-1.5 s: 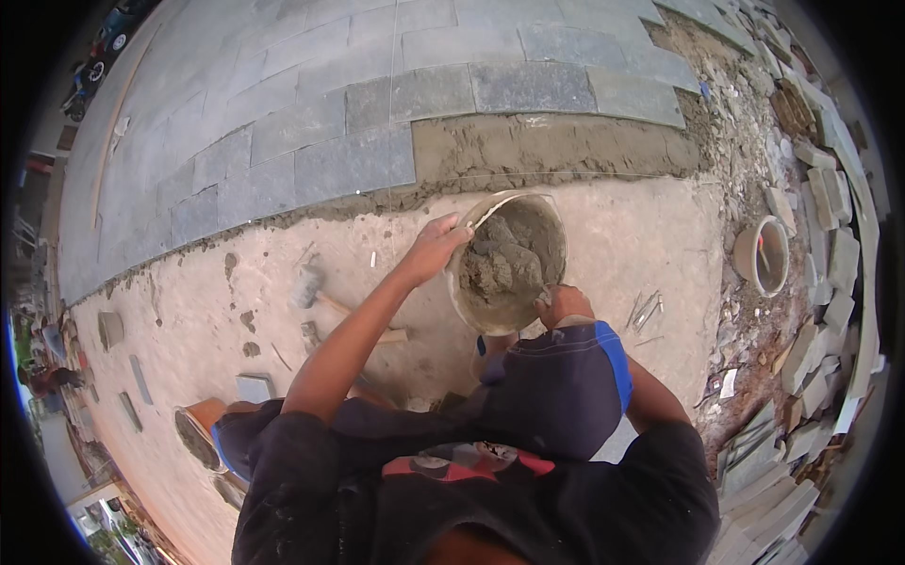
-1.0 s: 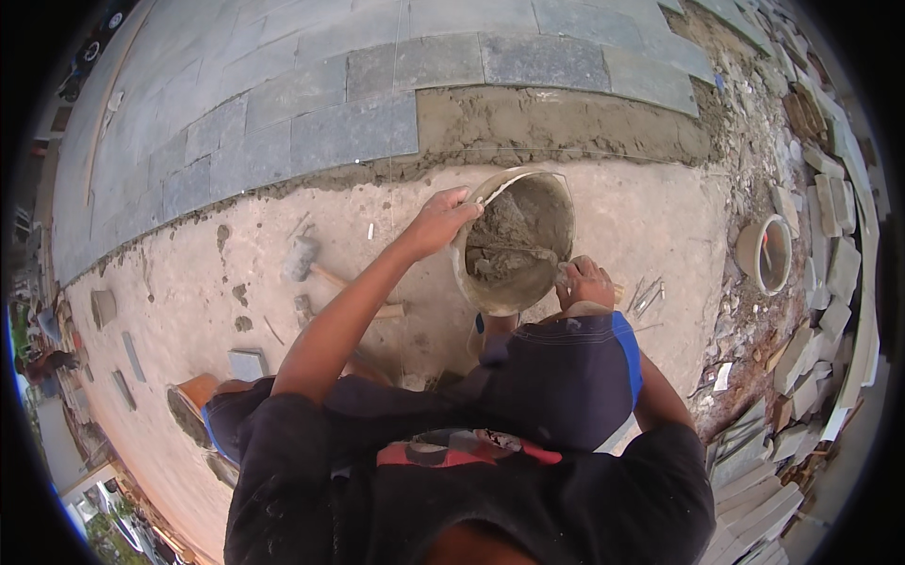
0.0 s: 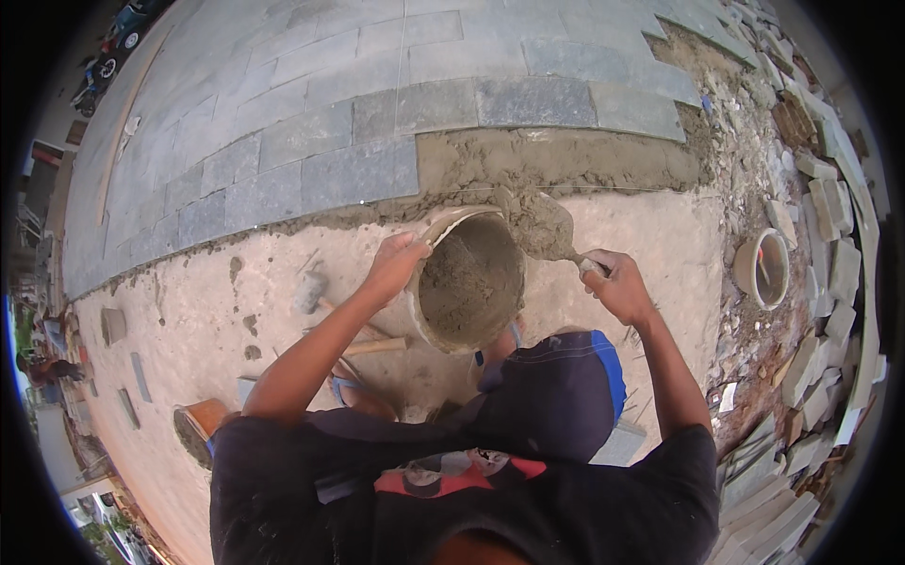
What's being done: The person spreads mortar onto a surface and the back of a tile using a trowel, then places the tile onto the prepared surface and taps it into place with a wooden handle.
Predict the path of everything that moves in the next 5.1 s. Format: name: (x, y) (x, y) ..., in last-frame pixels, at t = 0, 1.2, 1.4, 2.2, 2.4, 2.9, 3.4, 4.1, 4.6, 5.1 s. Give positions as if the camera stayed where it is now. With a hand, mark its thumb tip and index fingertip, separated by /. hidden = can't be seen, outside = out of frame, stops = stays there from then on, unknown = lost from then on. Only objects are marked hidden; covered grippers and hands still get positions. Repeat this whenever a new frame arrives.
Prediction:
beige bucket of mortar: (468, 280) (446, 301) (447, 306) (449, 301) (446, 303) (447, 302) (439, 306) (319, 304) (312, 309) (313, 296)
wooden-handled trowel: (552, 237) (486, 191) (496, 191) (534, 169) (476, 180) (448, 183) (458, 174) (460, 172) (463, 163) (485, 166)
left hand: (425, 248)/(428, 255) (412, 269)/(412, 278) (410, 275)/(410, 285) (417, 265)/(416, 274) (415, 266)/(417, 274) (416, 269)/(417, 276) (410, 281)/(405, 291) (253, 292)/(249, 307) (248, 298)/(247, 310) (246, 289)/(244, 302)
right hand: (584, 274)/(583, 270) (498, 210)/(507, 212) (520, 206)/(530, 209) (547, 193)/(559, 193) (497, 199)/(514, 196) (462, 202)/(479, 207) (464, 203)/(476, 210) (464, 201)/(476, 203) (476, 186)/(490, 193) (503, 185)/(516, 186)

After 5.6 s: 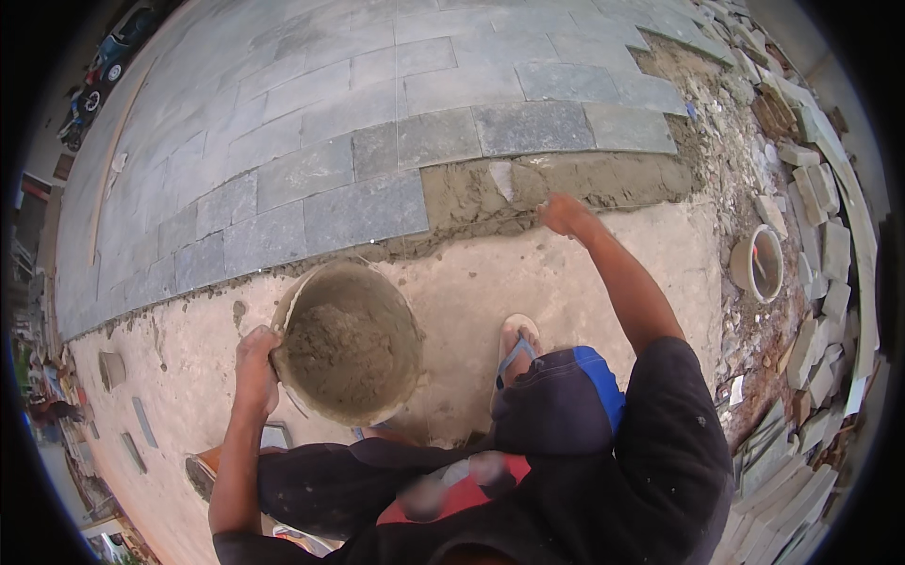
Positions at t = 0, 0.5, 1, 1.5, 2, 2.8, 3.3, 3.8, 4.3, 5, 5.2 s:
beige bucket of mortar: (346, 340) (344, 344) (343, 340) (336, 341) (346, 343) (352, 340) (376, 337) (380, 351) (390, 314) (381, 332) (381, 333)
wooden-handled trowel: (522, 189) (535, 203) (528, 194) (569, 196) (505, 224) (514, 224) (442, 294) (421, 360) (472, 315) (511, 207) (498, 208)
left hand: (276, 334)/(275, 348) (271, 337)/(271, 351) (272, 333)/(269, 347) (264, 332)/(263, 346) (272, 327)/(272, 342) (281, 325)/(280, 340) (325, 309)/(323, 323) (335, 299)/(334, 318) (329, 298)/(333, 306) (323, 317)/(328, 326) (325, 315)/(328, 327)
right hand: (541, 208)/(555, 213) (539, 214)/(538, 230) (540, 216)/(552, 221) (571, 208)/(573, 226) (512, 239)/(520, 254) (533, 239)/(548, 242) (506, 305)/(507, 282) (469, 359)/(473, 341) (527, 329)/(527, 327) (540, 230)/(547, 214) (536, 225)/(545, 213)

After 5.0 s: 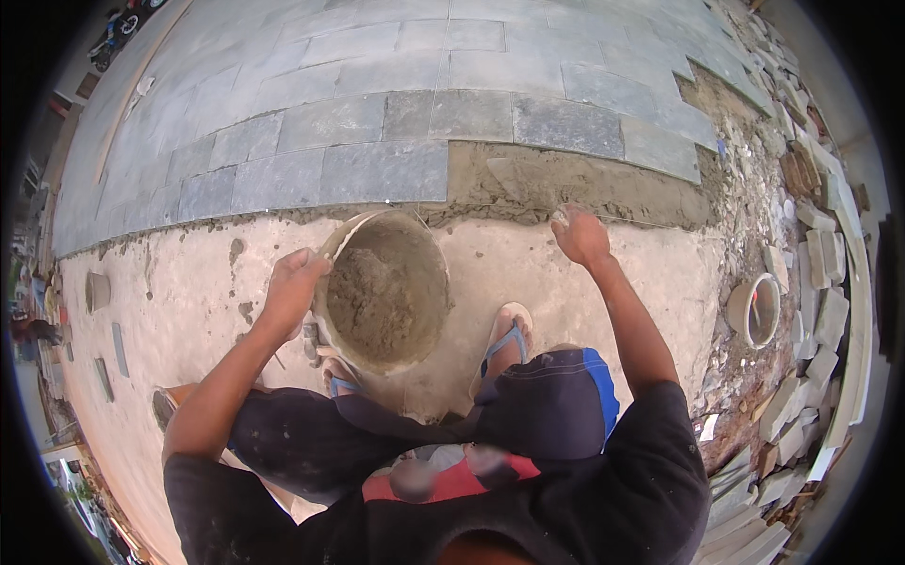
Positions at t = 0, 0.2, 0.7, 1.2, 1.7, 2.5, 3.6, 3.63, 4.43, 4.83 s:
wooden-handled trowel: (532, 196) (518, 195) (569, 185) (508, 197) (525, 172) (570, 192) (527, 203) (524, 205) (575, 206) (513, 205)
left hand: (326, 265)/(330, 275) (328, 263)/(329, 276) (324, 261)/(318, 277) (321, 269)/(316, 283) (325, 261)/(322, 274) (313, 263)/(307, 279) (331, 259)/(323, 273) (331, 259)/(322, 274) (328, 263)/(319, 278) (333, 263)/(328, 277)
right hand: (556, 224)/(565, 210) (552, 219)/(563, 210) (581, 201)/(590, 216) (537, 220)/(549, 216) (545, 192)/(554, 193) (572, 214)/(573, 228) (539, 231)/(550, 236) (539, 232)/(551, 237) (579, 229)/(580, 244) (518, 224)/(522, 239)

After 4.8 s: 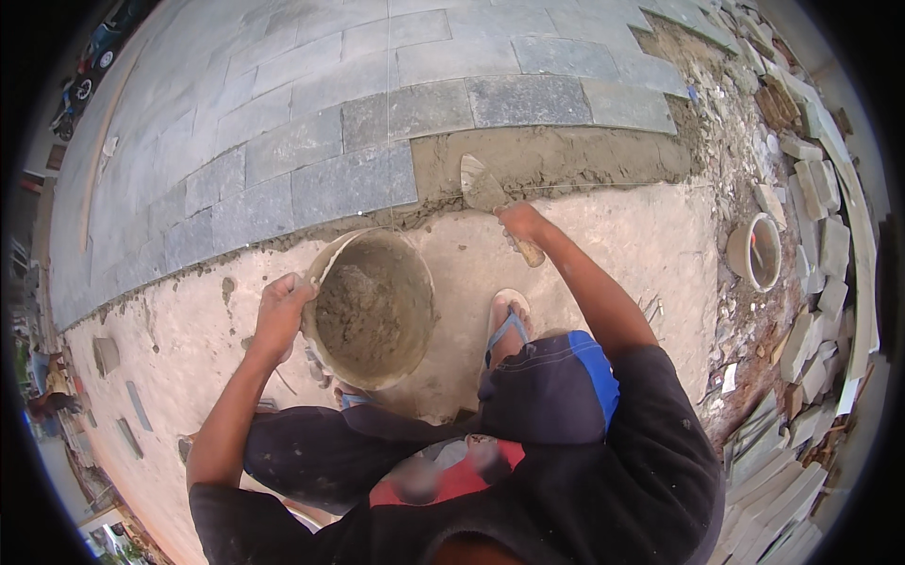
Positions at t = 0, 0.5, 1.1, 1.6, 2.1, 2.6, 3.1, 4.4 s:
beige bucket of mortar: (369, 308) (381, 299) (378, 310) (374, 304) (377, 308) (377, 305) (387, 304) (513, 276)
wooden-handled trowel: (486, 191) (469, 195) (472, 157) (521, 154) (567, 158) (481, 219) (552, 208) (518, 282)
left hand: (313, 287)/(310, 302) (320, 275)/(321, 289) (323, 284)/(322, 297) (316, 286)/(319, 297) (319, 288)/(319, 300) (318, 285)/(319, 296) (329, 279)/(325, 293) (485, 249)/(472, 249)
right hand: (495, 209)/(503, 223) (484, 216)/(495, 221) (498, 170)/(510, 170) (543, 171)/(554, 173) (578, 179)/(587, 188) (503, 256)/(514, 245) (561, 247)/(571, 242) (534, 310)/(540, 299)

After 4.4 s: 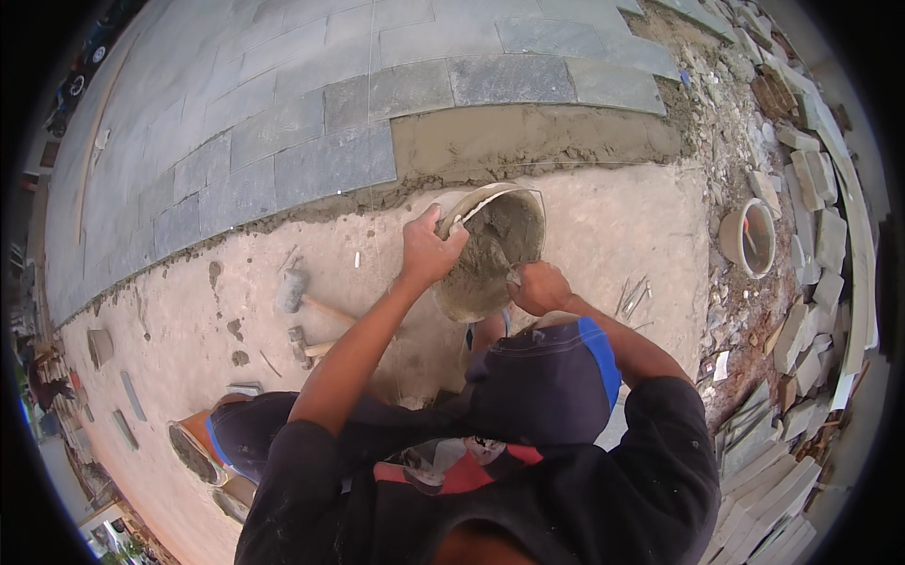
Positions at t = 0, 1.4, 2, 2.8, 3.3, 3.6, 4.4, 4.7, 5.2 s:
beige bucket of mortar: (488, 251) (453, 238) stops
wooden-handled trowel: (496, 260) (550, 151) (536, 166) (527, 165) (560, 149) (559, 152) (572, 146) (538, 140) (550, 138)
left hand: (459, 225)/(446, 224) (382, 226)/(383, 238) (379, 228)/(377, 240) (383, 222)/(385, 232) stops
right hand: (513, 288)/(520, 277) (572, 190)/(581, 182) (556, 184)/(553, 196) (550, 189)/(563, 189) (575, 177)/(586, 175) (582, 179)/(594, 176) (577, 164)/(577, 179) (541, 158)/(538, 171) (562, 162)/(571, 168)

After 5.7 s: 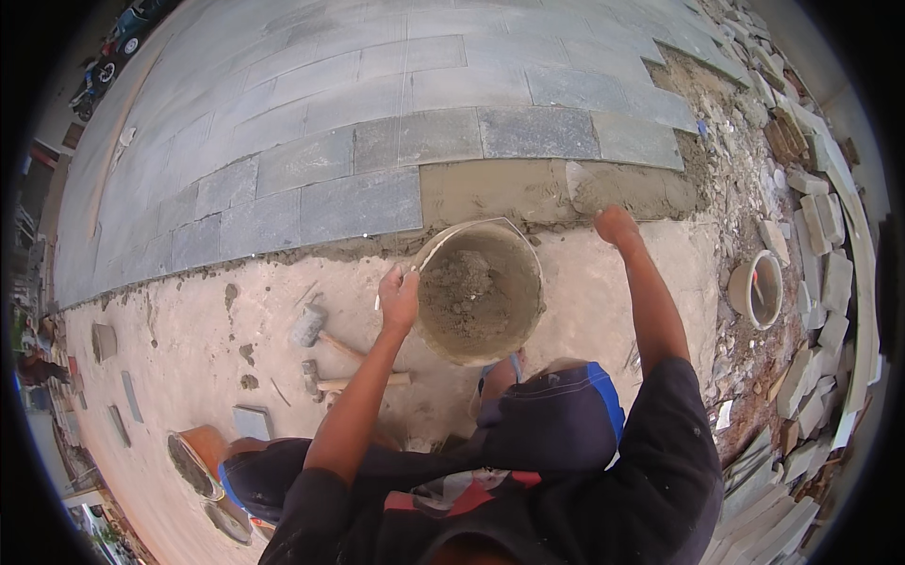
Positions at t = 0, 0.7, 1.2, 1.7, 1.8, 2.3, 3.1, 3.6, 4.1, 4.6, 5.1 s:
beige bucket of mortar: (477, 292) (515, 293) (525, 300) (514, 297) (512, 298) (499, 295) (467, 311) stops
wooden-handled trowel: (590, 192) (597, 257) (549, 290) (541, 277) (533, 279) (519, 282) (493, 167) (483, 182) (473, 181) (474, 185) (466, 209)
left hand: (414, 273)/(411, 284) (483, 263)/(466, 277) (490, 269)/(481, 271) (472, 275)/(463, 276) (471, 276)/(465, 276) (447, 277)/(446, 281) (398, 296)/(405, 298) stops
right hand: (598, 214)/(606, 216) (605, 295)/(607, 303) (571, 319)/(584, 311) (560, 311)/(577, 299) (553, 308)/(571, 299) (556, 310)/(565, 313) (516, 200)/(526, 186) (509, 191)/(516, 200) (500, 185)/(512, 193) (505, 195)/(514, 202) (499, 209)/(509, 216)

